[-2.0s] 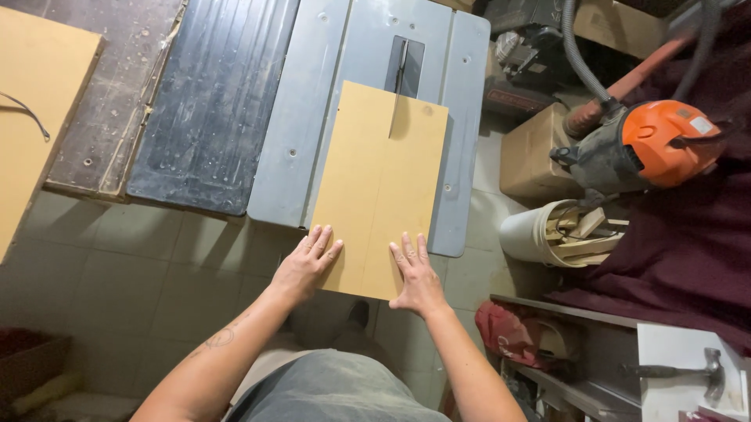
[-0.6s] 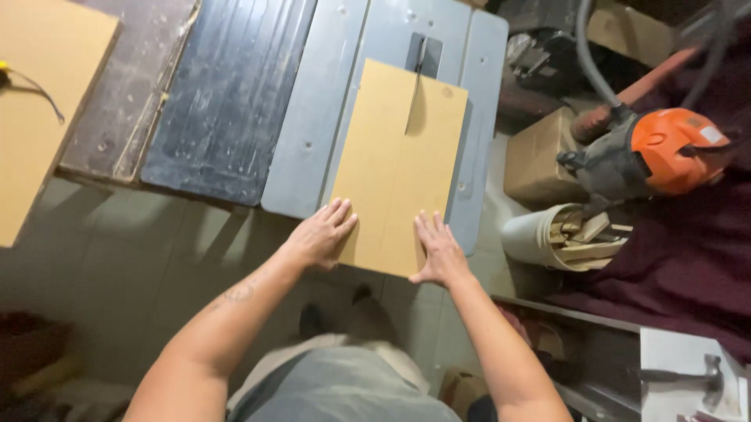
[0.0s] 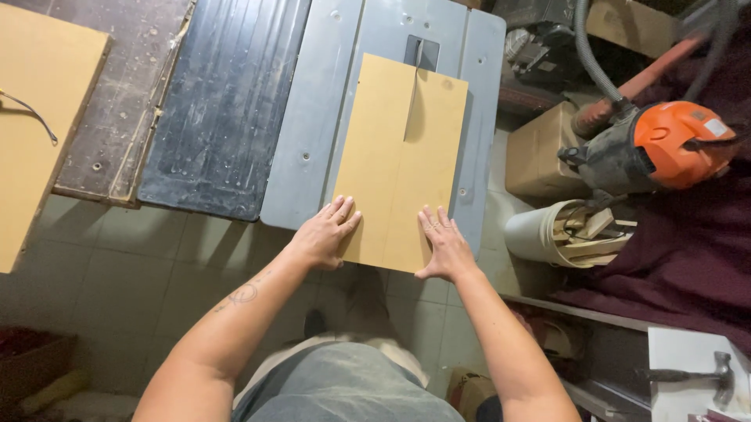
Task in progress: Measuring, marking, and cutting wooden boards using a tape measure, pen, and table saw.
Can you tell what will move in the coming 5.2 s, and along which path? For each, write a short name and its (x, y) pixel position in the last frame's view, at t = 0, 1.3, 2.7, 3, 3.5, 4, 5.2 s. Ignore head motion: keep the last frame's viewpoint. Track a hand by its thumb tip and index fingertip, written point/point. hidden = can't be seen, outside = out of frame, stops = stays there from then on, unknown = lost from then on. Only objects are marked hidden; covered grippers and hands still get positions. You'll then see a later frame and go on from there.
tan wooden board: (399, 162) (404, 136) (410, 105) (412, 96) (415, 88) (416, 76) (420, 59)
left hand: (340, 266)/(360, 214) (343, 239)/(365, 189) (349, 207)/(369, 157) (351, 197)/(371, 148) (352, 182)/(372, 136) (355, 170)/(375, 124) (360, 148)/(381, 101)
right hand: (418, 281)/(420, 215) (422, 254)/(424, 190) (427, 221)/(428, 159) (428, 211)/(430, 150) (430, 198)/(432, 136) (432, 185)/(435, 124) (438, 162)/(439, 101)

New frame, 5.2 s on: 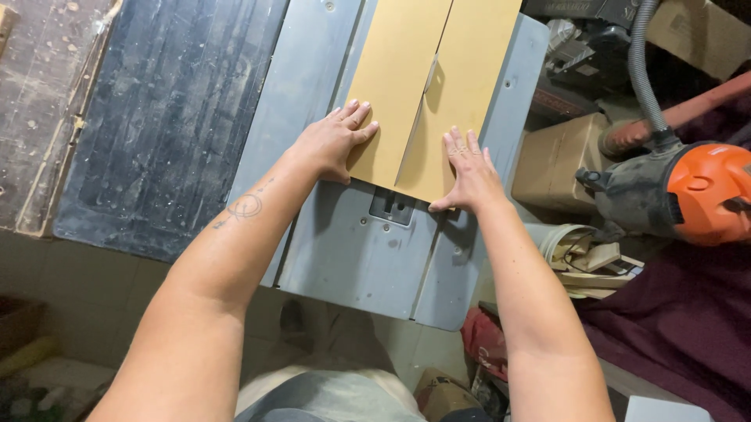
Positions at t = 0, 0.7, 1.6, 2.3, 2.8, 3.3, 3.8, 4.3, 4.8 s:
tan wooden board: (429, 82) (352, 21) (261, 69) (42, 218) (88, 156) outside outside outside outside
tan wooden strip with a dark spot: hidden (494, 63) hidden (158, 236) (156, 198) (82, 185) outside outside outside
left hand: (342, 183)/(374, 127) (264, 102)/(290, 66) (229, 197)/(149, 123) (44, 352)/(104, 338) (159, 292)/(161, 294) (73, 301)/(43, 299) outside outside outside
right hand: (432, 212)/(446, 136) (496, 196)/(509, 138) unknown

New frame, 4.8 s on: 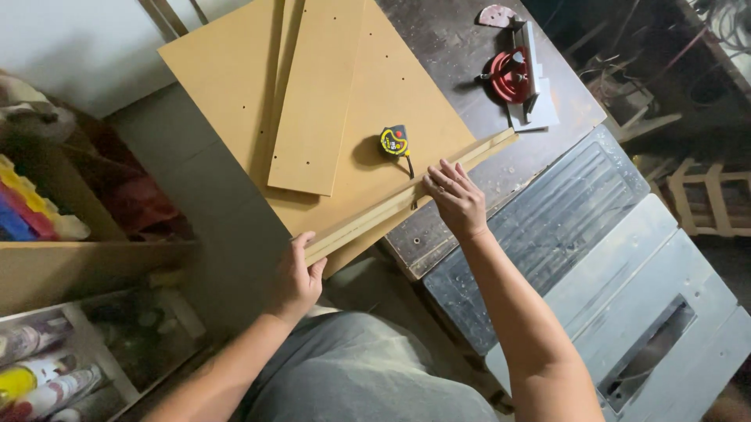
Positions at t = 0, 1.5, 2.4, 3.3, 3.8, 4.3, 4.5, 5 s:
tan wooden strip with drilled holes: (317, 91) (315, 92) (409, 200) (402, 190) stops
tan wooden strip with drilled holes: (286, 76) (286, 76) (286, 76) (286, 76) (286, 76) (297, 82) (351, 108) (401, 175)
yellow and black tape measure: (394, 142) (394, 142) (395, 135) (374, 100) stops
left hand: (326, 258)/(312, 233) (318, 184)/(283, 144) (387, 166)/(404, 149) (326, 260)/(309, 206) (323, 163)/(269, 135) (302, 168)/(278, 133) (285, 200)/(302, 157) (334, 199)/(352, 195)
right hand: (428, 185)/(420, 179) (419, 187)/(419, 174) (417, 203)/(408, 196) (400, 196)/(409, 178) (409, 202)/(416, 183) (413, 204)/(413, 179) (413, 208)/(407, 158) (409, 206)/(398, 160)

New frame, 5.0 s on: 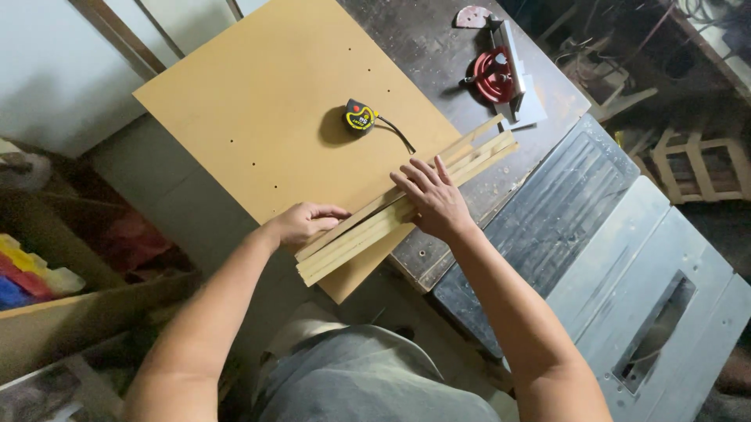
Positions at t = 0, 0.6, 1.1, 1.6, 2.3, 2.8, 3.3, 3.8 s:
tan wooden board: (407, 209) (408, 204) (408, 204) (408, 209) (408, 203) (412, 198) (407, 204) (396, 192)
tan wooden strip with a dark spot: (411, 215) (411, 209) (412, 210) (412, 215) (411, 208) (416, 204) (410, 209) (400, 199)
tan wooden strip with drilled holes: (404, 203) (405, 198) (405, 199) (406, 203) (405, 198) (410, 193) (404, 199) (394, 186)
left hand: (333, 223)/(350, 216) (340, 268)/(308, 238) (348, 266)/(306, 238) (349, 266)/(313, 241) (347, 259)/(306, 237) (347, 257)/(305, 237) (344, 255)/(308, 237) (340, 246)/(299, 227)
right hand: (408, 220)/(393, 177) (406, 221)/(402, 191) (401, 221)/(403, 190) (407, 226)/(411, 179) (509, 123)/(505, 115) (512, 124)/(506, 118) (505, 129)/(503, 123) (506, 123)/(500, 123)

